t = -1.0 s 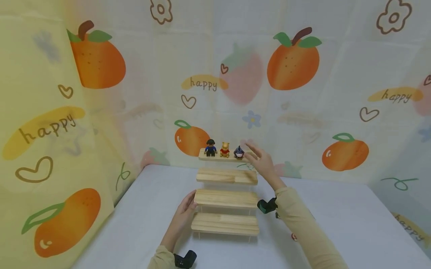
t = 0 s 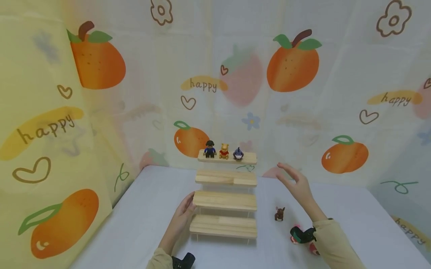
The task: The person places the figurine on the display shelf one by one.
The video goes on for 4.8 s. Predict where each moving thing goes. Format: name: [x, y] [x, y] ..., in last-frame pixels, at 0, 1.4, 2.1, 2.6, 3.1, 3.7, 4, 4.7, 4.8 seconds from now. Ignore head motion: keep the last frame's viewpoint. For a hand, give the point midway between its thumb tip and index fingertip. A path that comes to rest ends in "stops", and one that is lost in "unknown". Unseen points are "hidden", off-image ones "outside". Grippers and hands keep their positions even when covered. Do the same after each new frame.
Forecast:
brown long-eared figurine: [279, 214] [280, 214] [280, 214] [279, 215] [279, 214] [277, 205] [275, 197] [266, 182] [266, 179]
right hand: [272, 169] [277, 208] [277, 211] [276, 213] [275, 211] [273, 201] [272, 192] [266, 177] [265, 174]

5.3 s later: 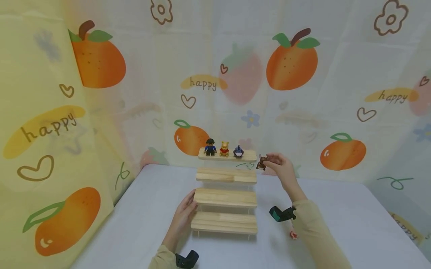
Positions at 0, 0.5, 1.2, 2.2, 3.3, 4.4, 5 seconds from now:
brown long-eared figurine: [261, 163] [257, 155] [253, 153] [250, 151] stops
right hand: [260, 158] [257, 150] [251, 148] [248, 145] [270, 156] [293, 192] [287, 217]

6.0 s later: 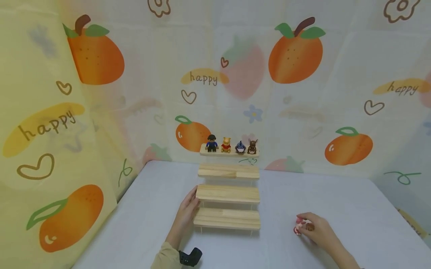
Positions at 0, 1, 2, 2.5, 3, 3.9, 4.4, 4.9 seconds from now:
pink and white Piglet figurine: [298, 228] [296, 226] [280, 203] [273, 191] [261, 180] [235, 170] [222, 168] [210, 167]
right hand: [292, 221] [291, 221] [276, 200] [269, 187] [257, 176] [231, 167] [217, 165] [206, 164]

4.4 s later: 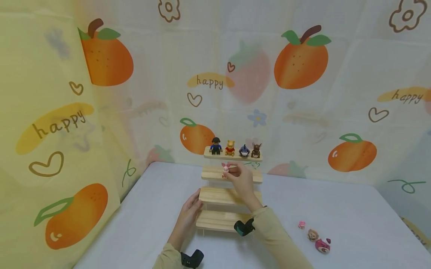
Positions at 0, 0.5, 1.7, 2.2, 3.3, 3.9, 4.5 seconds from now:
pink and white Piglet figurine: [226, 170] [214, 169] stops
right hand: [221, 167] [210, 166] [214, 170] [226, 177] [288, 195] [293, 217] [295, 222]

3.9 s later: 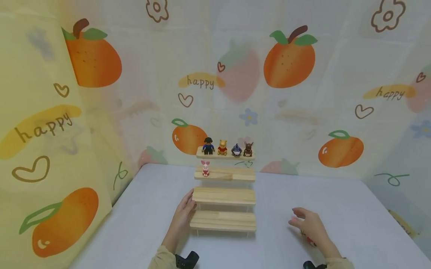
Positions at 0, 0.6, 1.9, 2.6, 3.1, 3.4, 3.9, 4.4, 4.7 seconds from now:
tiny pink figurine: [294, 221] [293, 220] [278, 189] [254, 173] [237, 175] [229, 173] [223, 172] stops
right hand: [286, 214] [287, 219] [270, 187] [249, 172] [232, 173] [223, 173] [218, 171] stops

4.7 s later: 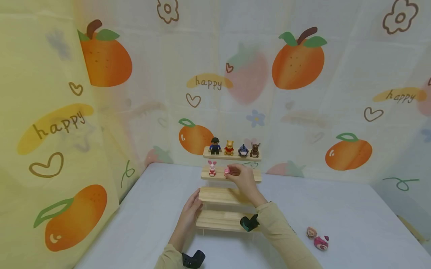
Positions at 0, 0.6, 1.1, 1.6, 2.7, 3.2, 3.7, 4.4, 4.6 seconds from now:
round tan figurine: [312, 232] [312, 232] [312, 232] [312, 232] [312, 232] [312, 231] [312, 230] [309, 221] [307, 213]
right hand: [222, 170] [228, 171] [251, 174] [278, 182] [303, 217] [303, 227] [303, 228] [301, 218] [300, 212]

